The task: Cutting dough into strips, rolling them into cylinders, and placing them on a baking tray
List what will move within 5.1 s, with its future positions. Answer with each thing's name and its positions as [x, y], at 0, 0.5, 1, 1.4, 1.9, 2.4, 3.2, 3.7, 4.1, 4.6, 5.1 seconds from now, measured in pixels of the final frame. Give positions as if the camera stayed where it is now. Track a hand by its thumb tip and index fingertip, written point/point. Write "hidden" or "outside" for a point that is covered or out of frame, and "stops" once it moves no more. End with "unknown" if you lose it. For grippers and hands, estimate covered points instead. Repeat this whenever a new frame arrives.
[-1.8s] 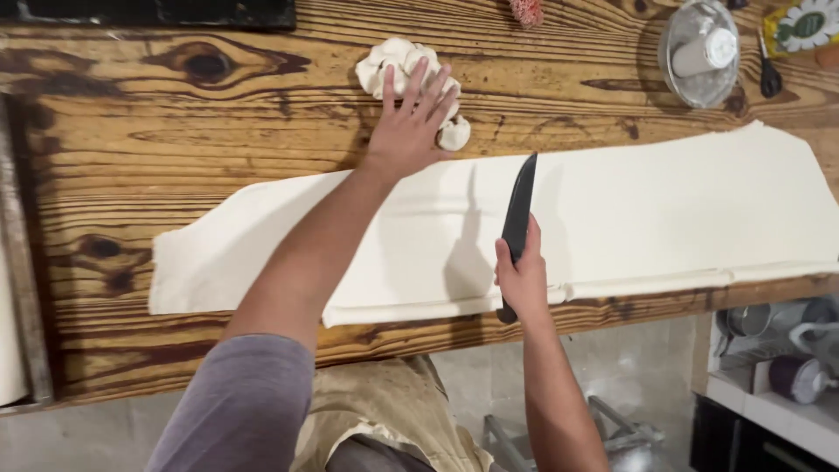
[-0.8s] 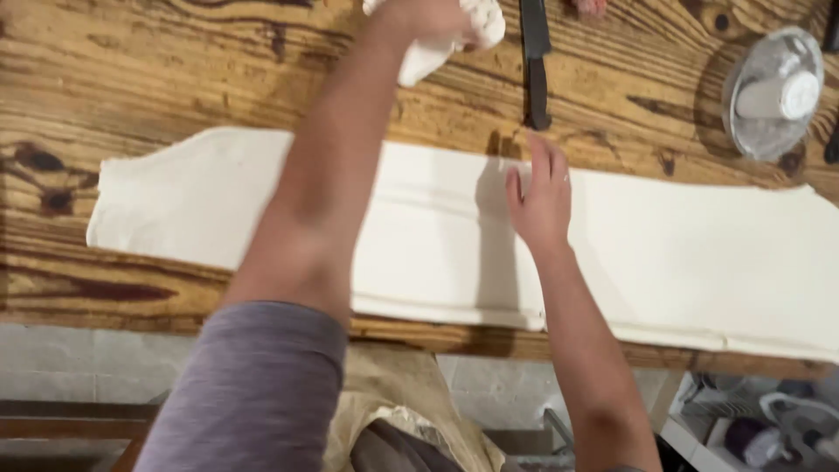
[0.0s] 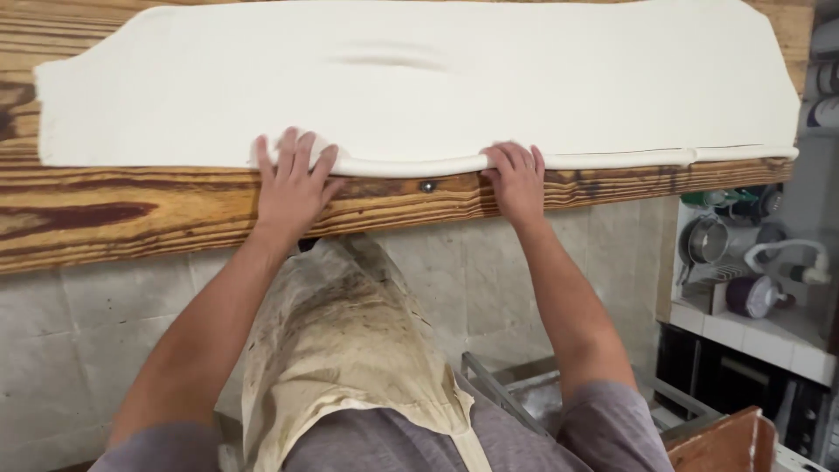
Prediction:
rolled dough strip: [400, 167] [320, 216] [320, 218] [309, 182] [313, 208] [310, 202] [321, 220] [324, 213] [340, 214] [168, 239] outside
left hand: [342, 177]/[331, 148] [229, 228]/[218, 194] [311, 256]/[291, 212] [345, 211]/[329, 160] [301, 234]/[278, 187] [263, 232]/[228, 182] [353, 261]/[343, 216] [324, 240]/[315, 206] [255, 245]/[257, 225] [116, 271]/[153, 259] outside
right hand: [480, 171]/[488, 147] [410, 213]/[410, 181] [381, 240]/[383, 204] [364, 201]/[362, 163] [395, 217]/[397, 181] [412, 201]/[420, 164] [367, 243]/[370, 206] [408, 215]/[400, 185] [445, 186]/[459, 160] [271, 149]/[231, 151] outside

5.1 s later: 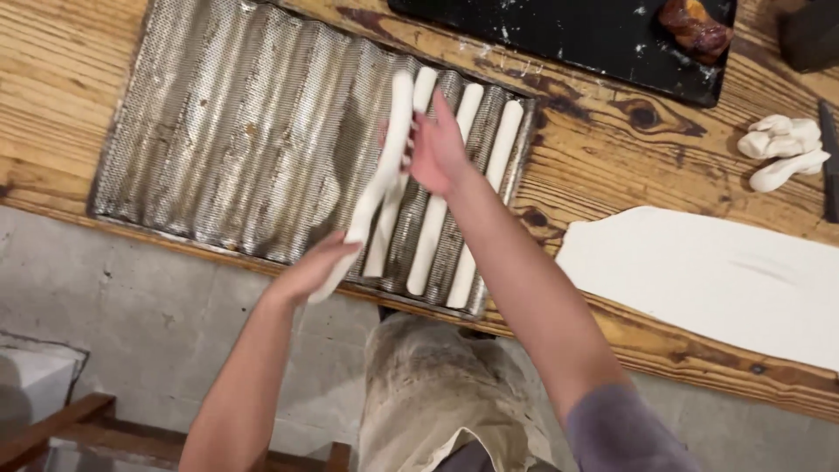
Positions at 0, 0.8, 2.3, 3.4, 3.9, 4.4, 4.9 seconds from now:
rolled dough strip: [375, 190] [353, 148] [344, 159] [341, 157] [341, 157] hidden hidden
left hand: [360, 242]/[352, 231] [296, 221]/[314, 192] [340, 71]/[356, 58] [272, 211]/[310, 197] [514, 393]/[513, 399] outside outside
right hand: [443, 90]/[400, 104] [341, 230]/[352, 207] [391, 58]/[397, 56] [366, 229]/[368, 215] [490, 419]/[485, 407] outside outside

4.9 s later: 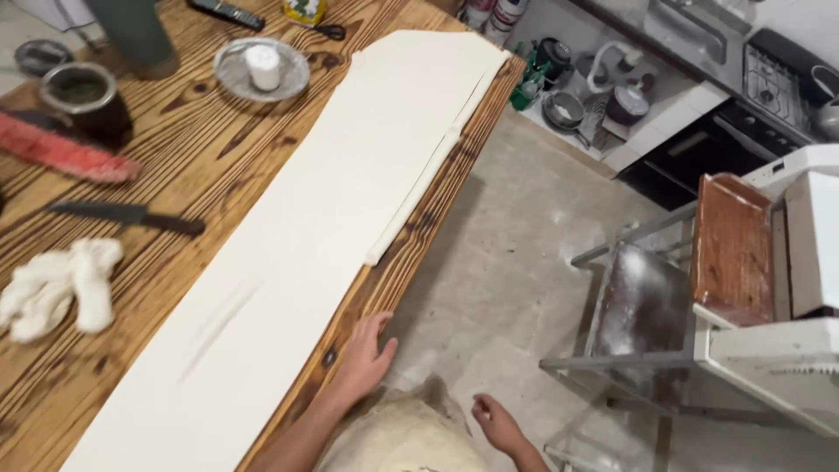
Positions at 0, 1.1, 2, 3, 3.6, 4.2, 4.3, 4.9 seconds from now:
rolled dough strip: [414, 198] [413, 222] [408, 197] [399, 196] [414, 207] [439, 237] [436, 271] outside
left hand: [393, 339]/[392, 315] [399, 256]/[381, 246] [445, 180]/[414, 168] [391, 210]/[362, 206] [394, 236]/[368, 234] [453, 273]/[445, 263] [457, 304]/[449, 298] outside
right hand: [473, 402]/[473, 393] [446, 186]/[430, 177] [429, 190]/[408, 175] [428, 165]/[412, 151] [451, 167]/[435, 155] [420, 167]/[409, 178] [403, 203]/[396, 219] outside

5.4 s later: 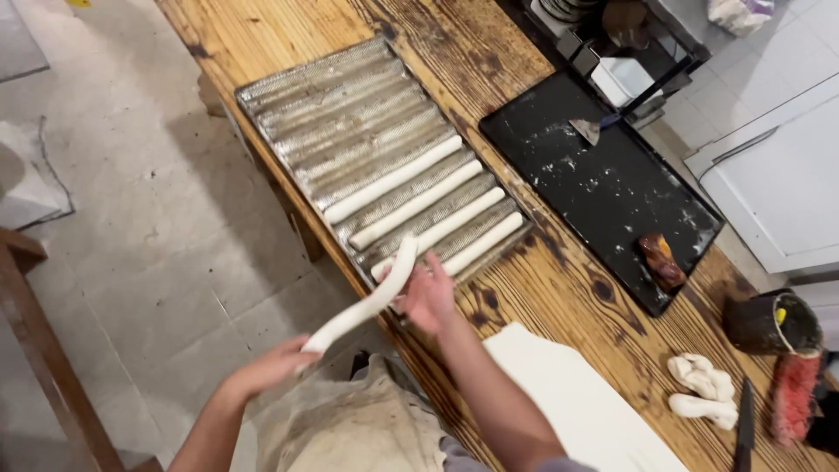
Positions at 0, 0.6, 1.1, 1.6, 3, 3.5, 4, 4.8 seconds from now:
rolled dough strip: [363, 309] [388, 153] [386, 146] [385, 138] [371, 145] [371, 145] hidden hidden
left hand: [317, 353]/[325, 348] [356, 159]/[360, 167] [339, 157]/[346, 158] [324, 133]/[347, 136] [331, 113]/[355, 135] [348, 293]/[357, 315] [444, 466]/outside outside
right hand: [429, 249]/[390, 256] [462, 112]/[430, 112] [429, 109]/[434, 124] [361, 143]/[374, 152] [358, 174]/[360, 171] outside outside outside

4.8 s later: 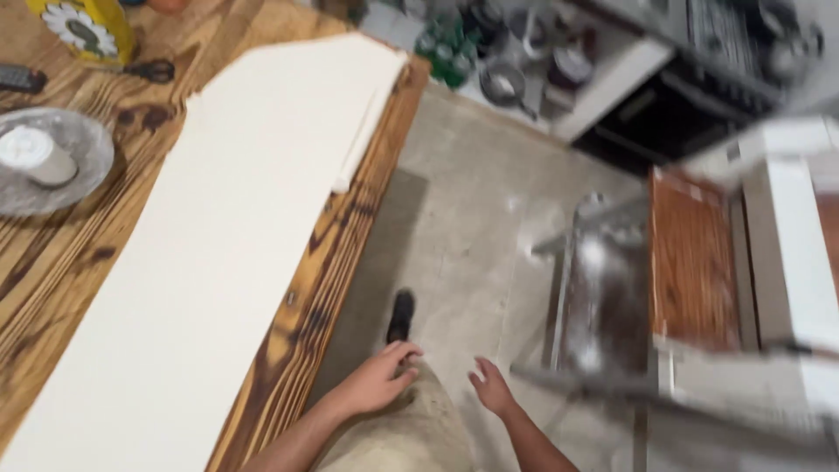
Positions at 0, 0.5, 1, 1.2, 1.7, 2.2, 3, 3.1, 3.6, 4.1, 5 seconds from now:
rolled dough strip: [371, 125] [369, 126] [372, 137] [375, 133] [354, 214] [335, 210] [342, 219] [342, 217] [329, 213] [333, 224] [326, 232]
left hand: [420, 369]/[424, 355] [388, 149]/[370, 123] [367, 161]/[350, 151] [386, 167]/[371, 161] [346, 239]/[329, 232] [329, 175]/[290, 177] [379, 179]/[341, 169] [361, 183]/[324, 170] [331, 193]/[292, 191] [331, 226]/[288, 227] [303, 258]/[258, 272]
right hand: [472, 375]/[476, 357] [398, 95]/[386, 71] [382, 95]/[369, 89] [386, 91]/[369, 83] [377, 148]/[357, 142] [340, 139]/[317, 126] [379, 169]/[353, 158] [369, 164]/[344, 154] [364, 155]/[339, 146] stops

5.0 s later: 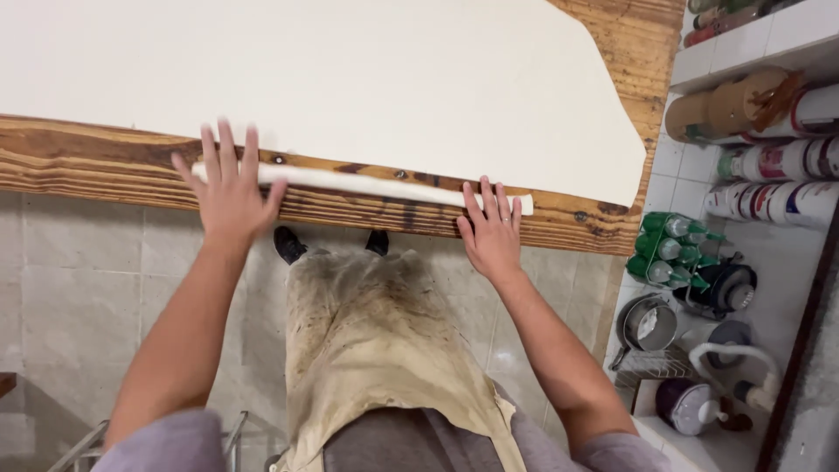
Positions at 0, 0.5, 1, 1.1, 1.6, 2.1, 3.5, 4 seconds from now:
rolled dough strip: [364, 185] [365, 174] [366, 192] [367, 182] [368, 187] [370, 192] [360, 206] [356, 185]
left hand: [285, 178]/[254, 128] [257, 135]/[220, 87] [282, 194]/[267, 150] [287, 179]/[268, 133] [311, 188]/[295, 143] [347, 193]/[334, 148] [352, 230]/[345, 183] [320, 201]/[303, 151]
right hand: [459, 219]/[463, 187] [458, 200]/[470, 166] [483, 200]/[496, 166] [485, 189]/[504, 155] [484, 193]/[502, 154] [466, 193]/[490, 158] [428, 228]/[429, 195] [435, 214]/[440, 178]

